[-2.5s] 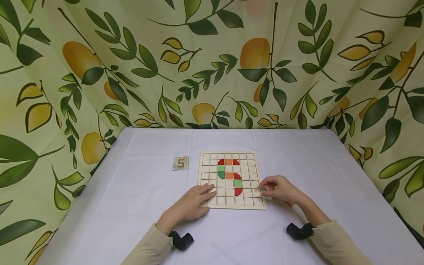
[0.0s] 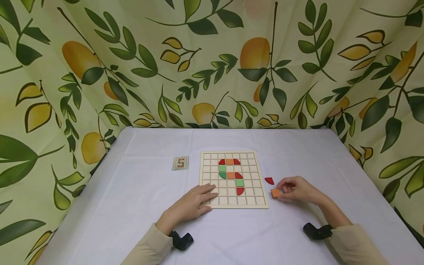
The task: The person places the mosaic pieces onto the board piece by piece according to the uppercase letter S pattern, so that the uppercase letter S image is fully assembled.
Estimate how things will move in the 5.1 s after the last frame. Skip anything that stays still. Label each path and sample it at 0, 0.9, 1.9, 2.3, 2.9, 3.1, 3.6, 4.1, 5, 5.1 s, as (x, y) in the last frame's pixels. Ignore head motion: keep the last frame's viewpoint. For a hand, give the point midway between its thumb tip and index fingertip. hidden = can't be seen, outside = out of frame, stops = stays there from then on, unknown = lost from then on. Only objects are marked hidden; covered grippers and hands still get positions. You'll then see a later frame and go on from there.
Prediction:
orange square mosaic tile: (276, 193) (250, 189) (235, 191) stops
right hand: (281, 196) (256, 193) (240, 194) (237, 194) (236, 194) (236, 194) (237, 193) (245, 191) (265, 186) (267, 186)

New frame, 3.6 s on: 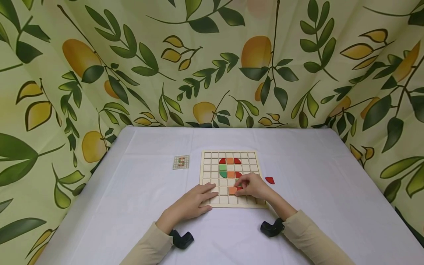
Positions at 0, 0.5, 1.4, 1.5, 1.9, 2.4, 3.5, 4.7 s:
red quarter-circle mosaic tile: (270, 180) (270, 180) (270, 180) (270, 180) (270, 179) (270, 180) (263, 180) (245, 185)
right hand: (238, 193) (246, 191) (266, 186) (268, 186) (272, 184) (275, 183) (268, 184) (249, 190)

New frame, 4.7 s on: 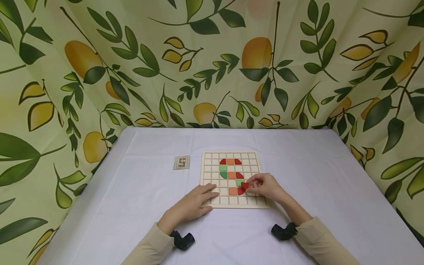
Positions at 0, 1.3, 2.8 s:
red quarter-circle mosaic tile: (245, 185) (230, 190) (225, 190)
right hand: (250, 190) (234, 193) (228, 194)

